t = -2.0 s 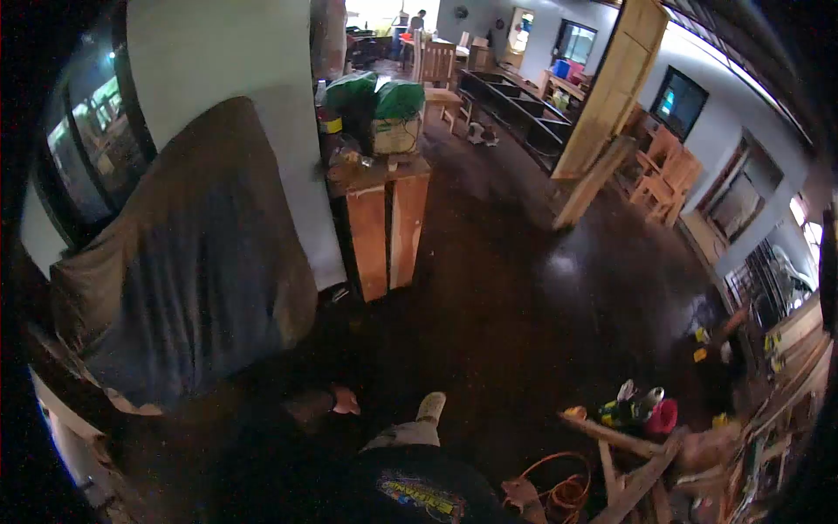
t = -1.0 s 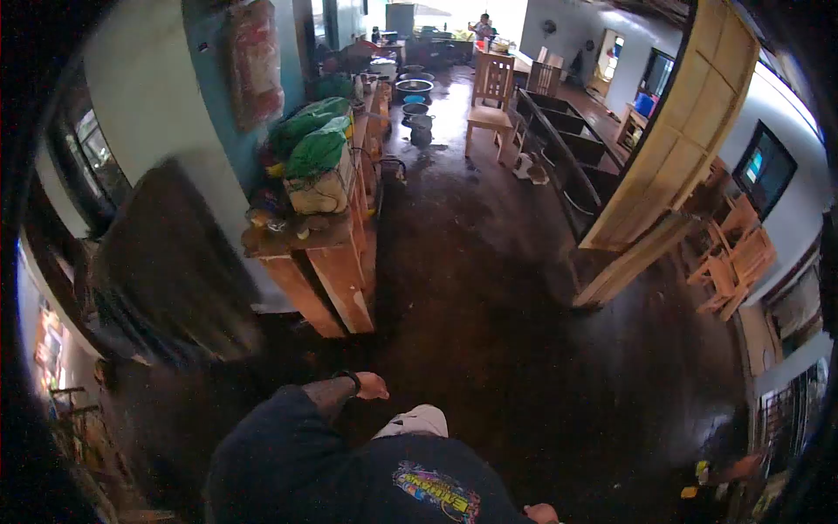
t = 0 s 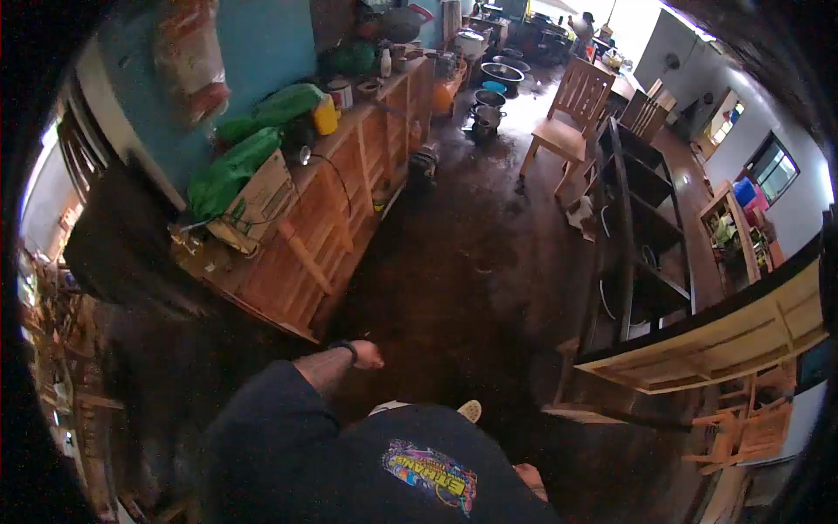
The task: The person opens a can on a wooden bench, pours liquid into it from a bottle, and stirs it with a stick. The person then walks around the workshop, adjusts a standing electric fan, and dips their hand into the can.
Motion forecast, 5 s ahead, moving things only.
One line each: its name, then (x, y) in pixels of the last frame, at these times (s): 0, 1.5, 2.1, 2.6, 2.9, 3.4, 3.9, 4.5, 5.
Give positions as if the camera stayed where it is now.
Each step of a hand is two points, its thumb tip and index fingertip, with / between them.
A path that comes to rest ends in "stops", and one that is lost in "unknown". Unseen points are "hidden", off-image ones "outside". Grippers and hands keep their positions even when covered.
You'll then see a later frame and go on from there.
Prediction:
left hand: (381, 369)/(373, 367) (368, 139)/(358, 141) (267, 110)/(258, 99) (303, 94)/(293, 89) (413, 96)/(408, 96) (408, 184)/(398, 190) (434, 157)/(431, 160) (472, 128)/(468, 131) (526, 126)/(523, 128)
right hand: (509, 466)/(513, 470) (569, 206)/(568, 209) (517, 172)/(513, 177) (525, 186)/(523, 193) (522, 178)/(520, 184) (535, 198)/(533, 198) (528, 170)/(533, 177) (563, 172)/(565, 181) (538, 185)/(537, 196)

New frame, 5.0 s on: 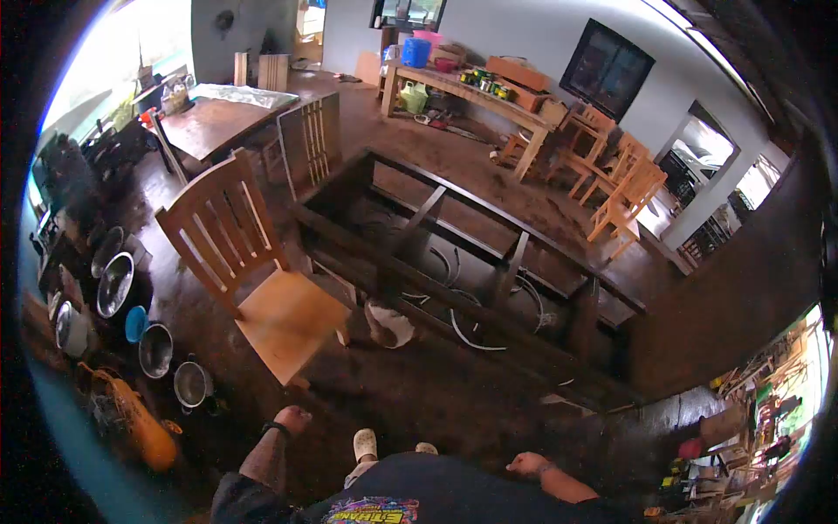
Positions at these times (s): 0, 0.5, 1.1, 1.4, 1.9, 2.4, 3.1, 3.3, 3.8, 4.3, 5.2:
left hand: (310, 420)/(308, 421) (318, 434)/(318, 434) (301, 432)/(303, 432) (308, 432)/(307, 433) (334, 419)/(332, 418) (456, 433)/(450, 429) (556, 437)/(552, 436) (589, 435)/(584, 430) (653, 469)/(650, 467) (655, 471)/(650, 470) (684, 478)/(681, 473)
right hand: (504, 469)/(512, 468) (477, 445)/(484, 443) (472, 458)/(481, 458) (470, 462)/(479, 461) (489, 502)/(495, 501) outside outside outside outside outside outside

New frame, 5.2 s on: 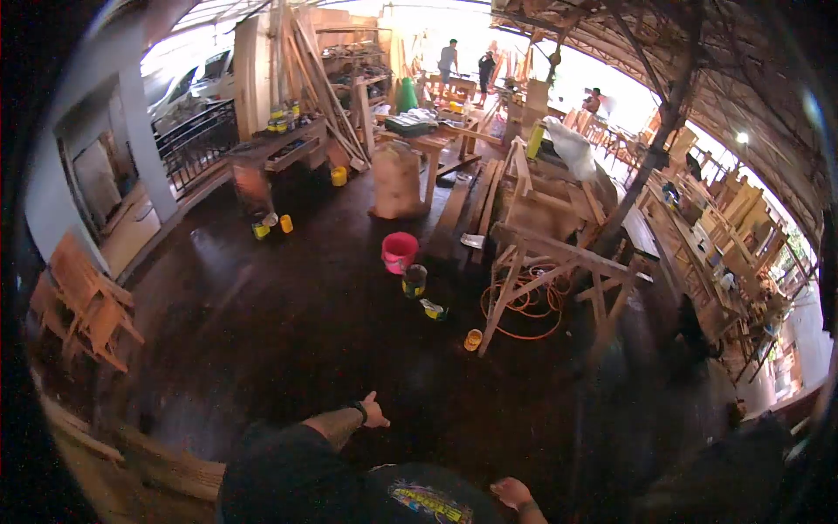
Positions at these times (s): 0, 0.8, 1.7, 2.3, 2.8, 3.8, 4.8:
left hand: (388, 428)/(381, 411) (394, 434)/(385, 434) (565, 402)/(591, 439) (436, 443)/(435, 443) (560, 502)/(556, 503) outside outside
right hand: (494, 496)/(493, 491) outside (557, 463)/(560, 465) outside outside unknown

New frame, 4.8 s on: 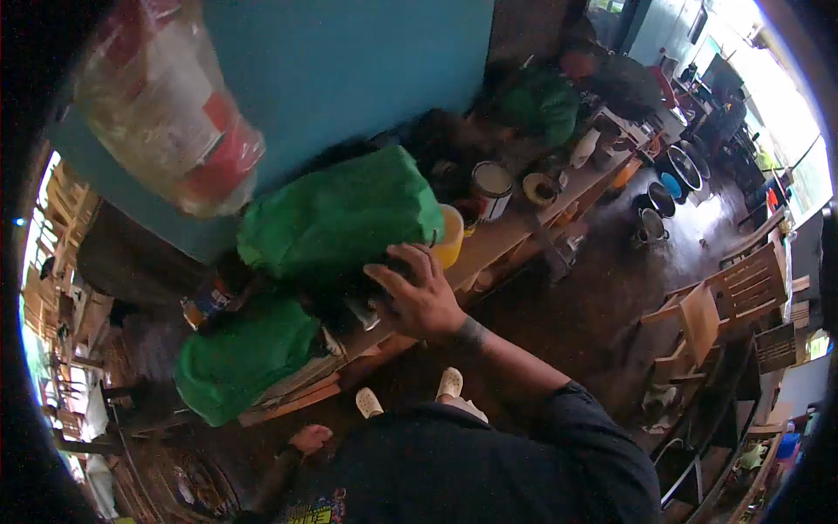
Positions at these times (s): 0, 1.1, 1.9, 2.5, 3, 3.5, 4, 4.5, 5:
left hand: (327, 432)/(330, 436) (342, 457)/(348, 455) (337, 503)/(335, 494) outside (226, 500)/(233, 503) (200, 463)/(205, 465) (111, 374)/(115, 376) (102, 365)/(106, 367) (84, 346)/(87, 347)
right hand: (383, 300)/(373, 268) (397, 371)/(382, 355) (324, 450)/(315, 439) (257, 461)/(261, 454) (221, 398)/(225, 393) (175, 365)/(180, 359) (152, 334)/(156, 330) (115, 312)/(118, 308) (83, 315)/(81, 313)

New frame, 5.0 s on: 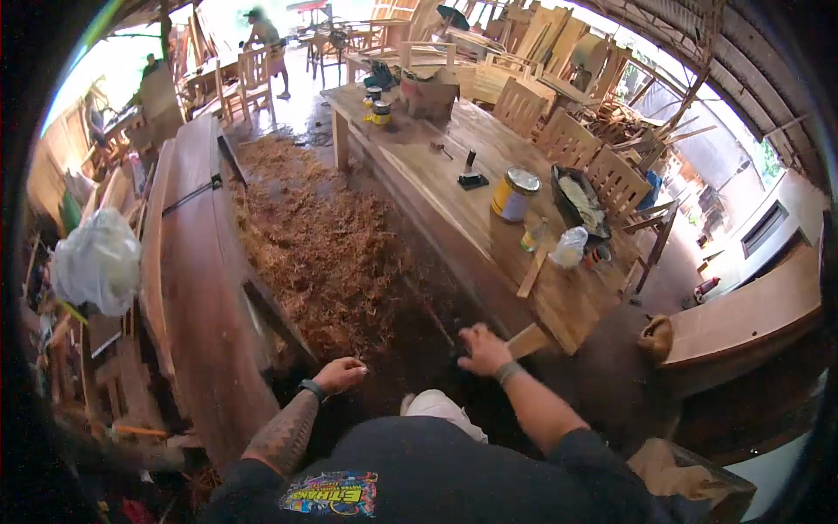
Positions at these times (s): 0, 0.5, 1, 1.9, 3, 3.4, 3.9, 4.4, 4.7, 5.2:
large yellow-labelled metal can: (515, 195) (510, 201) (520, 203) (336, 92) (310, 82) (327, 75) (339, 70) (337, 70) (334, 65) (348, 50)
round metal can lid: (524, 179) (518, 180) (528, 181) (342, 70) (311, 69) (327, 63) (339, 60) (340, 60) (337, 56) (347, 41)
left hand: (366, 370)/(365, 369) (319, 368)/(311, 376) (340, 341)/(337, 345) (269, 184)/(268, 192) (256, 103)/(254, 106) (267, 96)/(265, 100) (284, 85)/(283, 89) (289, 79)/(288, 82) (294, 78)/(294, 80) (305, 74)/(305, 77)
right hand: (461, 363)/(464, 333) (504, 177)/(525, 161) (510, 175)/(527, 165) (336, 77)/(337, 63) (305, 72)/(311, 65) (321, 64)/(328, 60) (332, 60)/(341, 55) (332, 58)/(345, 55) (329, 54)/(341, 52) (340, 41)/(349, 37)

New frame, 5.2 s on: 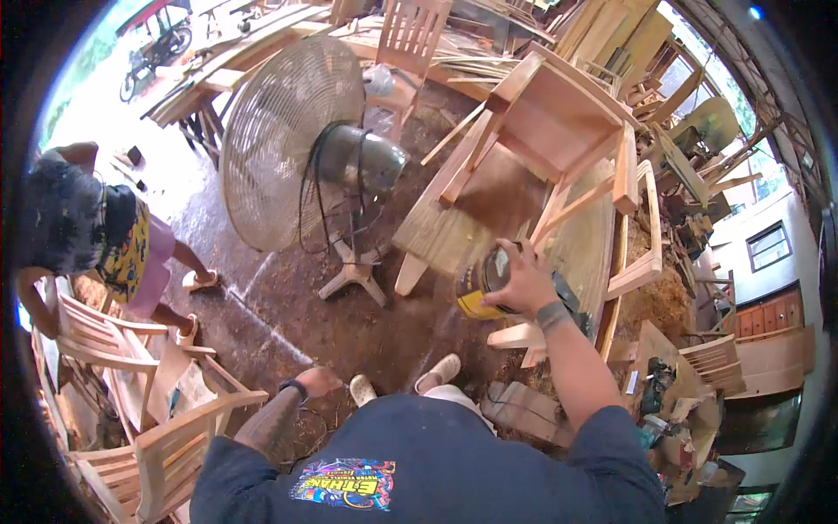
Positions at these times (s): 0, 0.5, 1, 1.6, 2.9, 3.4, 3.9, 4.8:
large yellow-labelled metal can: (486, 284) (481, 245) (492, 244) (487, 259) (489, 255) (491, 257) (505, 236) (514, 222)
round metal can lid: (499, 270) (495, 225) (514, 231) (502, 242) (495, 245) (496, 243) (509, 208) (444, 217)
black-handled putty knife: hidden hidden (547, 299) (531, 301) (532, 276) (465, 276) (480, 262) (515, 227)
left hand: (339, 386)/(335, 381) (483, 267)/(477, 259) (514, 262)/(533, 227) (523, 256)/(528, 218) (526, 230)/(520, 218) (529, 227)/(518, 220) (549, 202)/(534, 187) (450, 240)/(451, 224)
right hand: (487, 301)/(502, 242) (483, 244)/(500, 207) (532, 321)/(535, 315) (540, 293)/(549, 289) (522, 287)/(526, 274) (454, 280)/(458, 260) (468, 262)/(476, 243) (507, 231)/(507, 217)

